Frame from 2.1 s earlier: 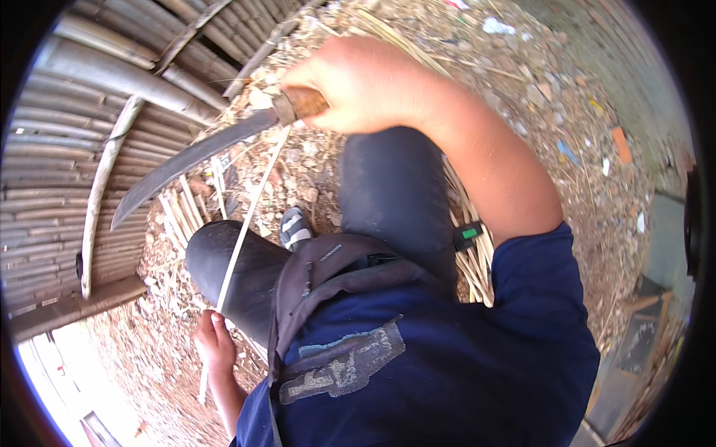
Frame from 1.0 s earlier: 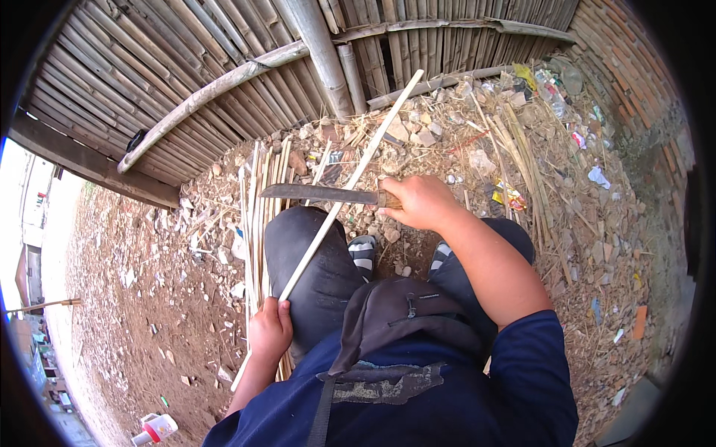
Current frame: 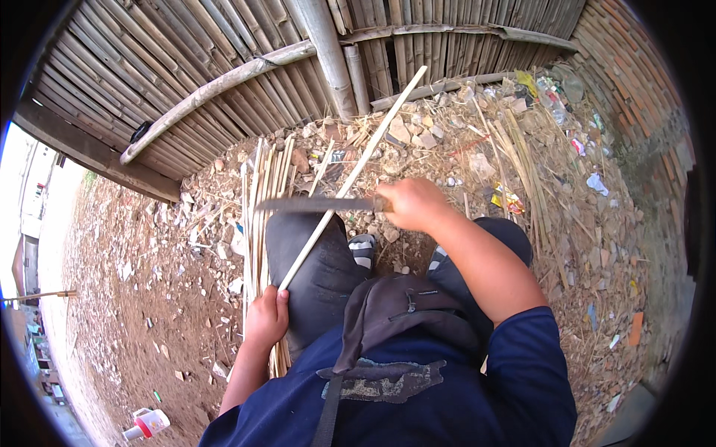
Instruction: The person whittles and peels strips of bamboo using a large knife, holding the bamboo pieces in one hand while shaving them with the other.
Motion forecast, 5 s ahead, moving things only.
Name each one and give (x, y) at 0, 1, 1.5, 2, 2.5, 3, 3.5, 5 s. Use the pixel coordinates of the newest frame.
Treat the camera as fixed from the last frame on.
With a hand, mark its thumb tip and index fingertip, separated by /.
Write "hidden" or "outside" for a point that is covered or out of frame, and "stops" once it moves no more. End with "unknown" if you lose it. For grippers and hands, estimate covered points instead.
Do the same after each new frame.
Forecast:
large knife with wooden handle: (324, 203) (333, 193) (411, 102) (390, 133) (371, 166) (374, 138) (356, 155) (356, 145)
right hand: (390, 207)/(388, 199) (392, 201)/(391, 193) (428, 156)/(435, 150) (412, 171)/(413, 168) (405, 188)/(406, 180) (420, 176)/(424, 165) (404, 188)/(406, 180) (411, 178)/(408, 167)

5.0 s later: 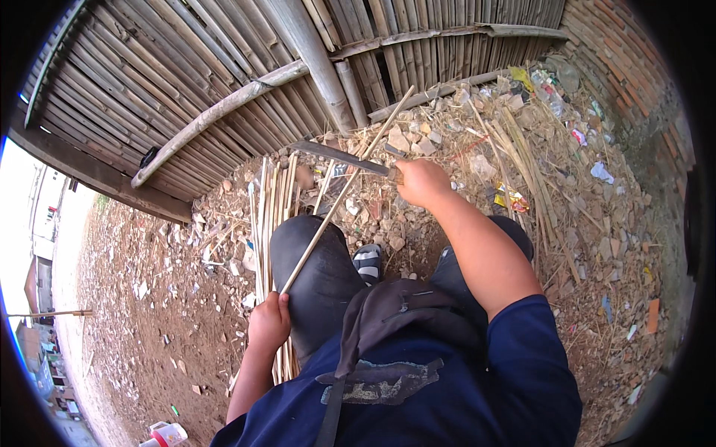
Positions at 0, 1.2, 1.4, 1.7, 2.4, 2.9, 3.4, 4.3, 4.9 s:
large knife with wooden handle: (349, 159) (388, 116) (367, 124) (323, 224) (372, 139) (367, 141) (380, 121) (326, 218) (390, 132)
long thin bamboo strip: (327, 221) (313, 224) (311, 223) (328, 235) (329, 229) (328, 226) (324, 222) (317, 235) (311, 247)
left hand: (285, 295)/(278, 307) (259, 324)/(257, 336) (265, 322)/(264, 333) (278, 317)/(274, 329) (276, 315)/(272, 325) (273, 315)/(270, 326) (268, 320)/(267, 329) (266, 322)/(261, 334) (256, 323)/(252, 334)
right hand: (405, 185)/(401, 175) (416, 164)/(422, 159) (402, 170)/(406, 163) (388, 211)/(382, 205) (413, 176)/(413, 169) (411, 178)/(408, 173) (418, 167)/(421, 160) (394, 200)/(392, 199) (422, 168)/(421, 167)

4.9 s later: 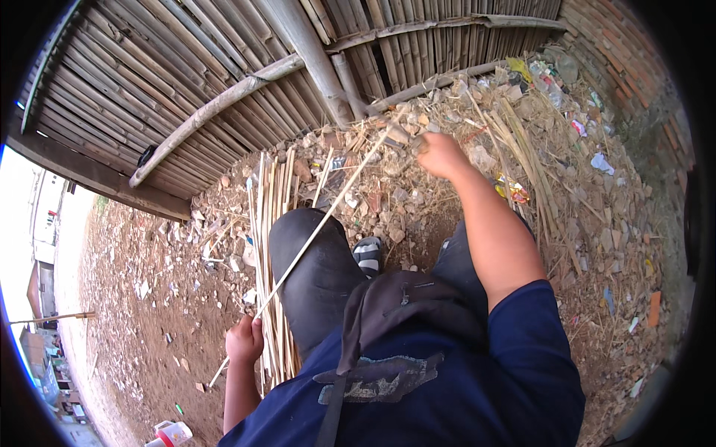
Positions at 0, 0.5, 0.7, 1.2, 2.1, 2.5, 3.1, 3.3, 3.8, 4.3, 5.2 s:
large knife with wooden handle: (387, 123) (344, 172) (375, 138) (402, 115) (359, 156) (348, 174) (388, 139) (380, 128) (410, 89) (387, 100) (352, 162)
long thin bamboo strip: (310, 240) (322, 230) (317, 239) (310, 247) (319, 237) (320, 234) (321, 235) (316, 243) (315, 242) (315, 222) (319, 234)
left hand: (256, 319)/(252, 330) (267, 318)/(261, 327) (265, 318)/(258, 327) (260, 319)/(253, 327) (264, 320)/(261, 325) (269, 317)/(265, 329) (266, 315)/(262, 324) (262, 316)/(258, 325) (263, 315)/(258, 325) (267, 312)/(266, 319) (271, 309)/(266, 323)
right hand: (420, 159)/(419, 157) (415, 177)/(413, 173) (424, 165)/(421, 160) (436, 155)/(436, 150) (422, 171)/(419, 161) (417, 181)/(413, 176) (420, 168)/(420, 164) (423, 159)/(423, 159) (430, 145)/(438, 134) (415, 149)/(424, 134) (404, 184)/(402, 178)

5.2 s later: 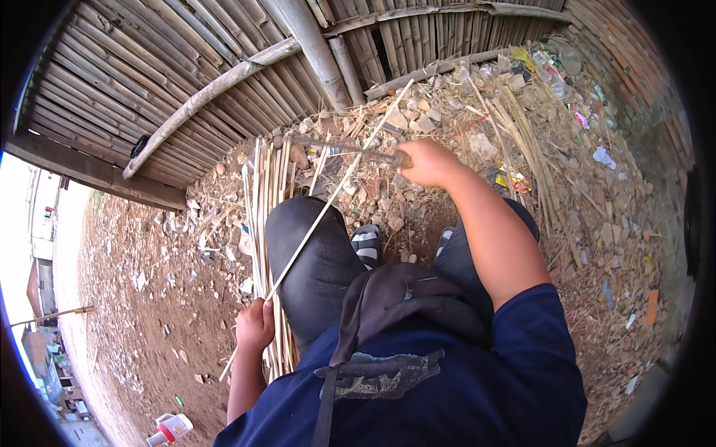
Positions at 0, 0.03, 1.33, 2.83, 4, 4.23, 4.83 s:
large knife with wooden handle: (349, 149) (358, 137) (394, 97) (390, 107) (349, 144) (344, 150) (318, 183)
long thin bamboo strip: (315, 223) (316, 223) (314, 232) (319, 227) (321, 230) (328, 214) (323, 212)
left hand: (267, 302)/(263, 316) (267, 301)/(263, 315) (261, 303)/(253, 313) (266, 305)/(258, 313) (282, 288)/(274, 299) stops
right hand: (404, 171)/(401, 165) (405, 167)/(403, 161) (431, 139)/(428, 133) (433, 148)/(438, 138) (407, 170)/(403, 155) (397, 179)/(396, 170) (386, 189)/(384, 183)

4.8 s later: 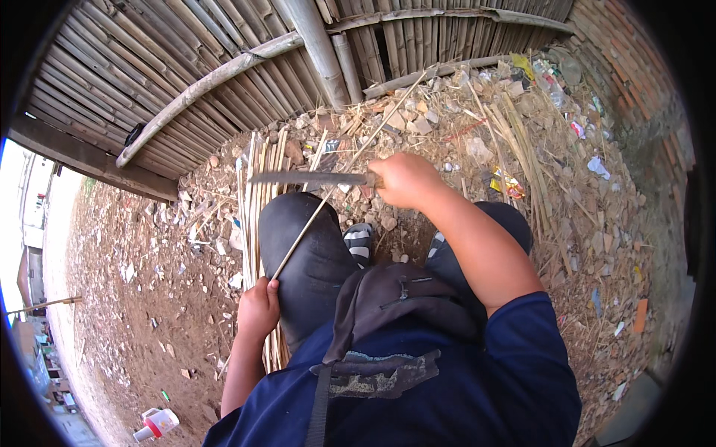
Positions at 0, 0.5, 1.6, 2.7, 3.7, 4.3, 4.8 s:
large knife with wooden handle: (317, 178) (311, 187) (316, 191) (364, 116) (362, 120) (439, 68) (312, 189)
long thin bamboo strip: (319, 208) (315, 206) (318, 207) (303, 220) (302, 223) (304, 206) (314, 209)
left hand: (275, 279)/(269, 292) (274, 277)/(270, 291) (271, 281)/(265, 295) (255, 292)/(251, 305) (248, 304)/(245, 315) (256, 300)/(254, 309) (274, 290)/(268, 302)
right hand: (384, 187)/(382, 181) (377, 190)/(374, 184) (386, 183)/(384, 176) (411, 156)/(409, 151) (413, 156)/(411, 151) (432, 118)/(440, 116) (380, 188)/(378, 181)

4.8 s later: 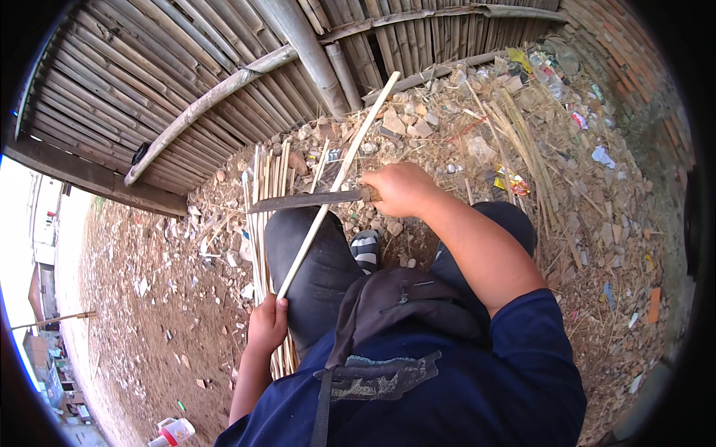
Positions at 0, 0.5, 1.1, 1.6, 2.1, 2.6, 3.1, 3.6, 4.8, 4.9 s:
large knife with wooden handle: (314, 199) (322, 191) (373, 120) (334, 161) (347, 133) (314, 185) (311, 207) (313, 192) (326, 171) (310, 198)
long thin bamboo strip: (319, 218) (321, 226) (319, 235) (317, 231) (316, 228) (318, 223) (319, 222) (319, 217) (311, 233) (311, 231)
right hand: (381, 195)/(378, 188) (389, 191)/(387, 187) (410, 159)/(410, 153) (392, 182)/(391, 175) (397, 167)/(397, 162) (382, 196)/(380, 190) (380, 198)/(372, 183) (384, 192)/(381, 184) (387, 191)/(386, 186) (379, 201)/(378, 195)

